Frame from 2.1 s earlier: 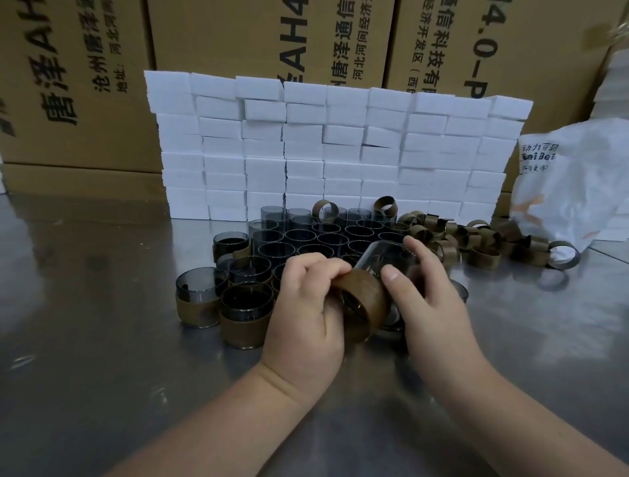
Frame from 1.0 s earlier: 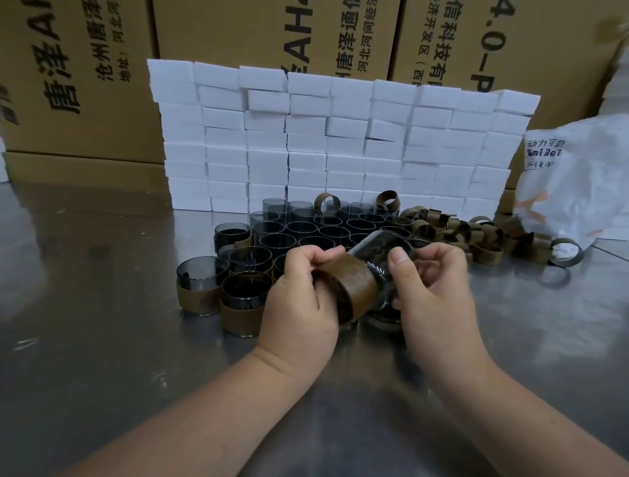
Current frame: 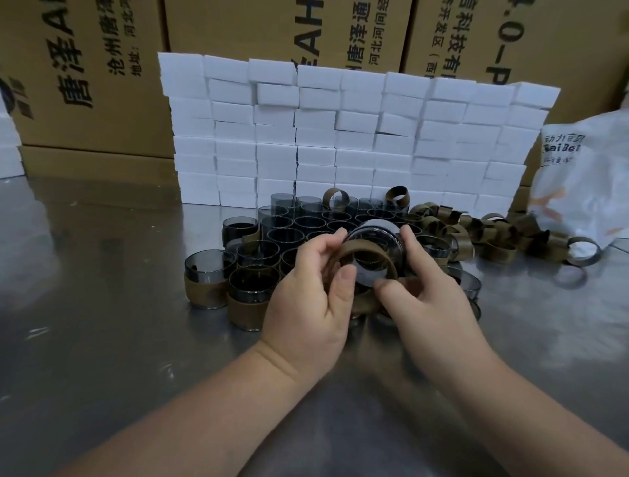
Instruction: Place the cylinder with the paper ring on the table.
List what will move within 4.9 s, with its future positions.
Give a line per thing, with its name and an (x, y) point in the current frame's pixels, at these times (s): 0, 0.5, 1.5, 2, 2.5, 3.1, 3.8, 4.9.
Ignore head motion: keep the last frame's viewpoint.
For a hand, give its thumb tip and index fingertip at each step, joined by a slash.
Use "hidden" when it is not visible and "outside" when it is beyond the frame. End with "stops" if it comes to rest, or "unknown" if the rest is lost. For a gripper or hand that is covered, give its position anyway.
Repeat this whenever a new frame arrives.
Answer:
smoky black glass cylinder: (372, 253) (371, 254) (367, 255) (364, 255) (360, 253) (353, 251) (357, 261) (357, 286)
brown paper ring: (364, 275) (377, 267) (368, 258) (365, 257) (361, 254) (354, 251) (358, 259) (357, 284)
left hand: (362, 258)/(346, 229) (381, 284)/(340, 207) (334, 242)/(341, 219) (332, 244)/(340, 225) (333, 241)/(333, 212) (317, 237)/(356, 246) (328, 248)/(356, 247) (347, 272)/(346, 270)
right hand: (376, 277)/(396, 208) (385, 261)/(395, 224) (374, 285)/(376, 240) (369, 278)/(370, 245) (366, 273)/(372, 240) (381, 256)/(349, 252) (385, 263)/(357, 257) (358, 288)/(356, 247)

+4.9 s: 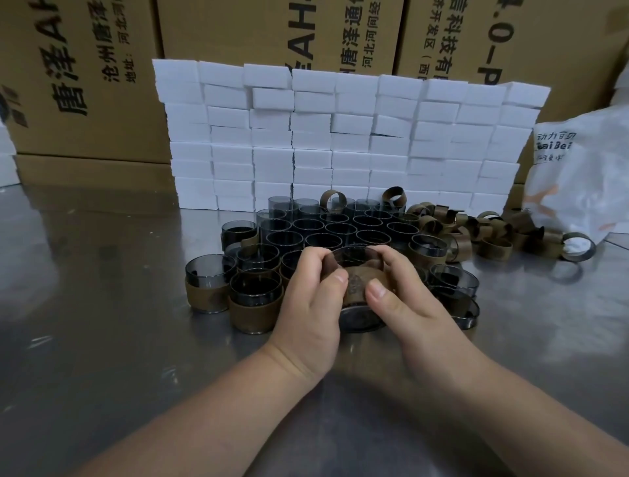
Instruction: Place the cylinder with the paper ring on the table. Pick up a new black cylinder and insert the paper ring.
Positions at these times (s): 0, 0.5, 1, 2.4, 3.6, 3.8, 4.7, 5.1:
smoky black glass cylinder: (358, 287) (358, 291) (359, 293) (441, 232) hidden hidden hidden hidden
brown paper ring: (358, 285) (358, 288) (359, 288) (437, 232) hidden hidden hidden hidden
brown paper ring: hidden hidden hidden hidden hidden hidden (383, 277) (372, 284)
left hand: (348, 273)/(347, 271) (348, 269)/(342, 280) (344, 270)/(343, 285) (361, 290)/(360, 262) (364, 291)/(366, 265) (364, 290)/(364, 264) (351, 260)/(353, 240) (285, 235)/(279, 239)
right hand: (360, 289)/(356, 249) (366, 289)/(354, 258) (352, 281)/(347, 253) (449, 219)/(448, 246) (448, 241)/(453, 211) (448, 250)/(440, 233) (387, 260)/(374, 235) (367, 266)/(376, 257)

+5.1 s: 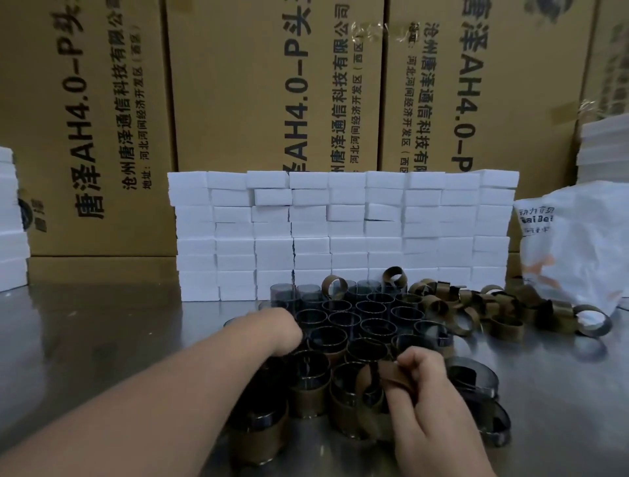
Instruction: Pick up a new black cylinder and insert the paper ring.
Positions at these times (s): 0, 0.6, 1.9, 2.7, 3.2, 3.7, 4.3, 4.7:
smoky black glass cylinder: hidden (286, 329) (328, 379) (346, 381) (353, 367) (346, 356) (354, 354) (358, 352)
brown paper ring: (383, 398) (384, 400) (384, 410) (383, 410) (378, 394) (358, 385) (361, 375) (361, 369)
left hand: (288, 333)/(281, 335) (293, 324)/(289, 333) (345, 383)/(314, 358) (398, 435)/(315, 326) (365, 398)/(331, 329) (329, 388)/(312, 320) (333, 385)/(323, 322) (334, 378)/(326, 323)
right hand: (376, 375)/(383, 366) (372, 375)/(377, 373) (387, 389)/(365, 381) (391, 387)/(364, 359) (376, 386)/(384, 347) (344, 444)/(358, 347) (361, 414)/(372, 345) (372, 403)/(381, 340)

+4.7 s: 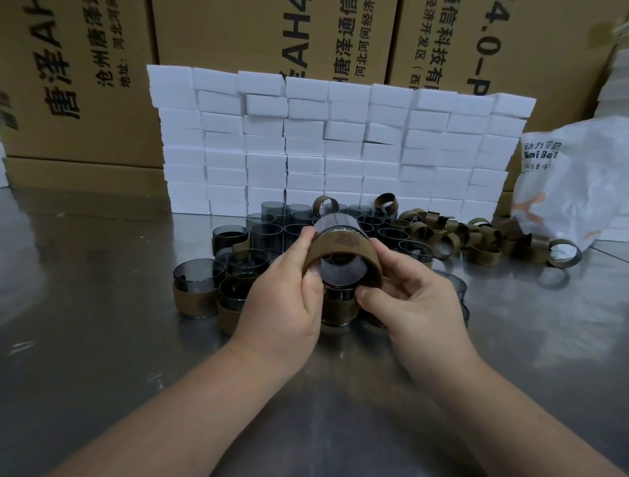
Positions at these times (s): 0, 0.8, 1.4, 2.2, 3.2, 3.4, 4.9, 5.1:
smoky black glass cylinder: (341, 247) (347, 252) (347, 257) (341, 289) (346, 304) (348, 305) (347, 313) (348, 313)
brown paper ring: (343, 262) (351, 258) (348, 259) (343, 289) (347, 295) stops
left hand: (316, 265)/(313, 221) (326, 253)/(327, 234) (330, 252)/(317, 227) (313, 260)/(337, 249) (325, 273)/(333, 283) (327, 274)/(329, 286) (325, 269)/(323, 298) (326, 272)/(328, 300)
right hand: (349, 292)/(365, 237) (356, 282)/(376, 233) (357, 279)/(385, 228) (376, 272)/(348, 242) (378, 271)/(338, 267) (379, 271)/(341, 272) (369, 270)/(347, 287) (374, 274)/(341, 280)

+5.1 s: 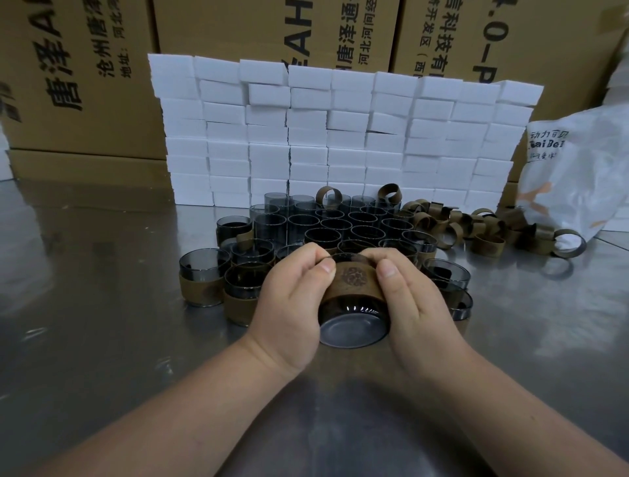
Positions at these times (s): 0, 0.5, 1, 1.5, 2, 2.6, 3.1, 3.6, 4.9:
smoky black glass cylinder: (353, 299) (345, 282) (349, 281) (351, 283) (351, 284) (351, 284) (354, 290) (371, 303) (324, 186)
brown paper ring: (353, 280) (345, 261) (349, 261) (352, 263) (352, 264) (350, 266) (352, 283) (370, 295) (322, 196)
left hand: (332, 259)/(334, 286) (320, 255)/(344, 235) (343, 254)/(354, 224) (337, 251)/(353, 230) (329, 249)/(350, 230) (326, 249)/(348, 235) (344, 281)/(351, 235) (356, 265)/(369, 241) (347, 270)/(308, 214)
right hand: (379, 260)/(347, 267) (329, 303)/(338, 231) (341, 295)/(346, 227) (341, 293)/(345, 230) (340, 292)/(345, 232) (339, 292)/(338, 232) (373, 266)/(345, 261) (396, 253)/(378, 292) (334, 179)/(327, 178)

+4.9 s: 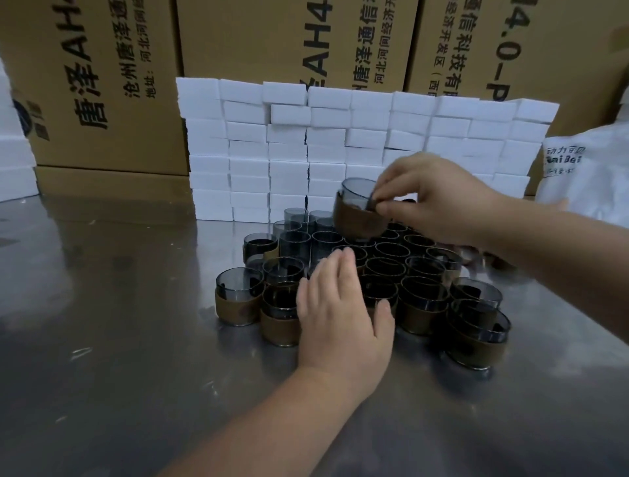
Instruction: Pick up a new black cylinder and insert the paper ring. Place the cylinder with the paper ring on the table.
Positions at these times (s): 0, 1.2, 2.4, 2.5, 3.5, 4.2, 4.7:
smoky black glass cylinder: (361, 209) (350, 262) hidden hidden hidden hidden hidden
smoky black glass cylinder: hidden (382, 219) (382, 219) (382, 219) hidden (387, 199) (399, 274)
brown paper ring: hidden hidden (472, 243) (463, 233) (369, 213) (398, 162) (457, 233)
left hand: (388, 293)/(346, 236) (384, 309)/(370, 268) (379, 337)/(366, 311) (381, 323)/(369, 293) (386, 313)/(375, 273) (385, 301)/(361, 252) (393, 302)/(346, 246)
right hand: (371, 203)/(363, 201) (334, 243)/(346, 259) (477, 248)/(479, 238) (469, 228)/(466, 225) (389, 217)/(384, 218) (410, 160)/(400, 186) (433, 251)/(410, 261)

